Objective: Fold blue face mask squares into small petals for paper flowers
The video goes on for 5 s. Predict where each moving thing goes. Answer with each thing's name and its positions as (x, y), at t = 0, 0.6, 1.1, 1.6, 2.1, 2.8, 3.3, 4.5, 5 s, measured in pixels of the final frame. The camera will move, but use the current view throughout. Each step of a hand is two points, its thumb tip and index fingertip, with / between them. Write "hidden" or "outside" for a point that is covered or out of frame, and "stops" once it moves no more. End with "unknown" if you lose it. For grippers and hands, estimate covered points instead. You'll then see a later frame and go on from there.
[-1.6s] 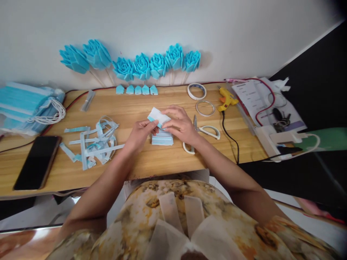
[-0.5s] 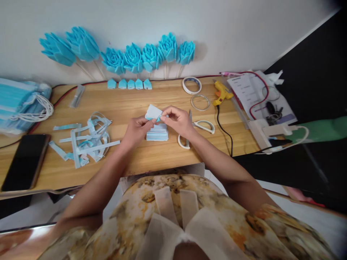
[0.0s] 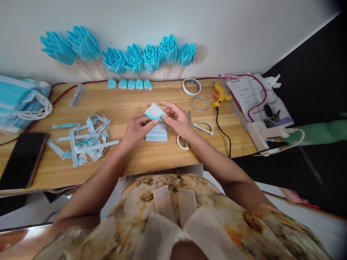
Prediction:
blue and white face mask square: (155, 113) (159, 115) (159, 124) (161, 122) (161, 123) (158, 125) (158, 122) (161, 116) (158, 114)
right hand: (160, 117)/(159, 103) (157, 124)/(155, 106) (161, 121)/(160, 120) (166, 116)/(159, 113) (160, 118)/(160, 118) (164, 118)/(159, 121) (165, 116)/(157, 111) (160, 119)/(169, 125) (158, 122)/(159, 118)

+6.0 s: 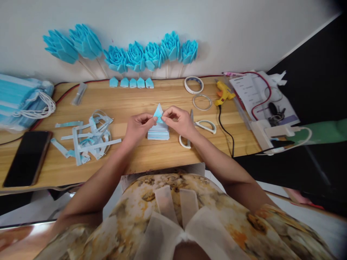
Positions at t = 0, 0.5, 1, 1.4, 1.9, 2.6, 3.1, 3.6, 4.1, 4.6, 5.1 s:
blue and white face mask square: (159, 113) (161, 115) (160, 115) (160, 114) (155, 111) (154, 115) (138, 113) (155, 119) (159, 129) (161, 132) (150, 124)
thin, nearly empty roll of white tape: (202, 103) (202, 103) (202, 103) (202, 103) (201, 101) (168, 121) (159, 115) (157, 120) (169, 115) (160, 124) (162, 118)
left hand: (158, 117)/(155, 124) (158, 118)/(156, 125) (160, 120)/(157, 124) (157, 119)/(156, 122) (153, 115)/(151, 118) (152, 120)/(150, 124) (140, 114)/(141, 121) (153, 123)/(150, 125) (155, 129)/(156, 132) (158, 136)/(156, 136) (146, 126)/(144, 130)
right hand: (162, 118)/(164, 119) (160, 118)/(165, 120) (161, 119)/(167, 121) (162, 117)/(165, 119) (205, 109)/(202, 109) (169, 114)/(162, 114) (179, 115)/(163, 109) (169, 121)/(158, 114) (186, 106)/(181, 112) (171, 121)/(167, 128) (176, 119)/(168, 127)

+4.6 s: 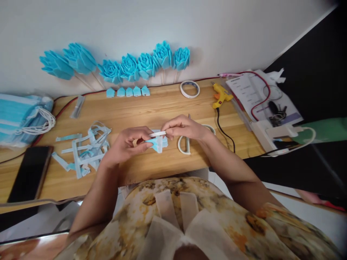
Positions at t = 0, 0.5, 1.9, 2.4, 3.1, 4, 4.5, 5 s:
blue and white face mask square: (157, 143) (146, 135) (141, 128) (153, 133) (145, 136) (147, 138) (142, 128) (151, 139)
thin, nearly empty roll of white tape: (156, 134) (157, 129) (156, 124) (158, 127) (155, 131) (156, 132) (154, 123) (154, 129)
left hand: (153, 147)/(152, 147) (141, 138)/(139, 141) (138, 131)/(140, 132) (151, 139)/(148, 140) (143, 138)/(140, 142) (146, 141)/(143, 144) (139, 131)/(140, 135) (150, 142)/(145, 144)
right hand: (166, 131)/(163, 137) (171, 130)/(164, 136) (172, 122)/(165, 129) (164, 128)/(162, 134) (164, 132)/(160, 141) (165, 133)/(161, 141) (169, 125)/(161, 132) (164, 128)/(162, 135)

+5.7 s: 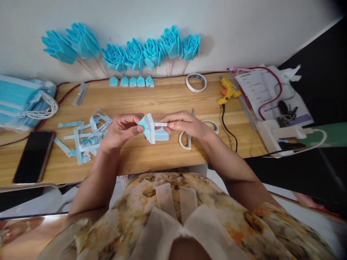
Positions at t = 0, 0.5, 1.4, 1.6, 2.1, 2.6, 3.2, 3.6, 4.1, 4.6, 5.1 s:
blue and white face mask square: (147, 128) (144, 126) (148, 128) (149, 127) (155, 124) (159, 126) (150, 117) (144, 111) (142, 107) (141, 105) (145, 110)
thin, nearly empty roll of white tape: (157, 124) (156, 124) (159, 127) (159, 126) (162, 122) (157, 115) (162, 108) (155, 103) (152, 98) (148, 95) (148, 98)
white-handled scissors: (192, 134) (192, 134) (192, 134) (192, 134) (192, 134) (192, 134) (192, 134) (192, 134) (196, 131) (217, 123) (190, 124)
left hand: (144, 129)/(143, 132) (141, 127)/(140, 130) (143, 131)/(144, 131) (144, 129)/(143, 131) (153, 129)/(150, 130) (157, 130)/(154, 130) (148, 121)/(146, 124) (143, 116)/(140, 118) (139, 112)/(136, 115) (139, 111)/(139, 115) (142, 115)/(142, 118)
right hand: (166, 125)/(159, 130) (166, 124)/(163, 130) (167, 129)/(158, 132) (168, 127)/(158, 130) (166, 122)/(159, 126) (165, 122)/(160, 125) (176, 104)/(165, 100) (192, 104)/(186, 102) (195, 134)/(195, 123) (209, 132)/(192, 124) (179, 136)/(183, 115)

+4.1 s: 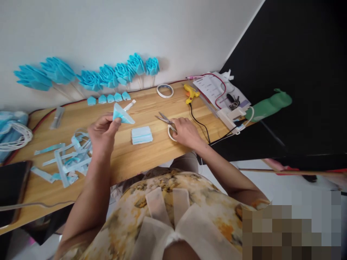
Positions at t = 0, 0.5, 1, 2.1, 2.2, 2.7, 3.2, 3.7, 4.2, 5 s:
blue and white face mask square: (122, 115) (122, 114) (126, 117) (131, 118) (129, 118) (134, 121) (135, 122) (123, 114) (131, 123) (132, 119)
thin, nearly empty roll of white tape: (129, 106) (124, 103) (125, 106) (132, 109) (130, 108) (132, 109) (135, 110) (127, 105) (141, 117) (160, 108)
white-handled scissors: (172, 126) (180, 114) (164, 120) (158, 113) (159, 112) (155, 118) (156, 118) (170, 123) (164, 129) (164, 129)
left hand: (120, 119)/(118, 123) (120, 118)/(121, 122) (123, 121)/(124, 124) (130, 121)/(130, 126) (127, 121)/(128, 125) (133, 126)/(132, 128) (134, 125)/(133, 129) (123, 118)/(123, 124) (127, 125)/(129, 130) (131, 119)/(131, 125)
right hand: (174, 131)/(171, 122) (179, 123)/(168, 121) (160, 133)/(159, 116) (152, 122)/(153, 111) (153, 123)/(154, 110) (150, 126)/(150, 114) (153, 124)/(152, 114) (170, 127)/(166, 117) (151, 112)/(145, 117) (139, 121)/(132, 120)

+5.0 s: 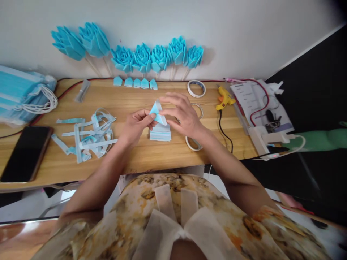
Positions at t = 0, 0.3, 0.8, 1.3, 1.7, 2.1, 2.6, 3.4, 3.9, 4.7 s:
blue and white face mask square: (158, 113) (157, 112) (158, 112) (160, 113) (161, 115) (159, 116) (163, 125) (161, 122) (160, 120) (158, 119)
left hand: (158, 114)/(155, 120) (159, 115)/(155, 121) (159, 116)/(155, 122) (159, 118)/(157, 123) (161, 119)/(157, 123) (162, 120)/(156, 124) (166, 126)/(157, 130) (165, 121)/(158, 126) (164, 122)/(158, 125) (159, 120)/(155, 123)
right hand: (165, 118)/(158, 115) (161, 117)/(159, 119) (162, 117)/(165, 118) (163, 118)/(161, 109) (163, 120)/(159, 112) (161, 121)/(157, 114) (162, 120)/(160, 121) (166, 118)/(156, 120) (165, 119)/(159, 107) (189, 99)/(185, 92)

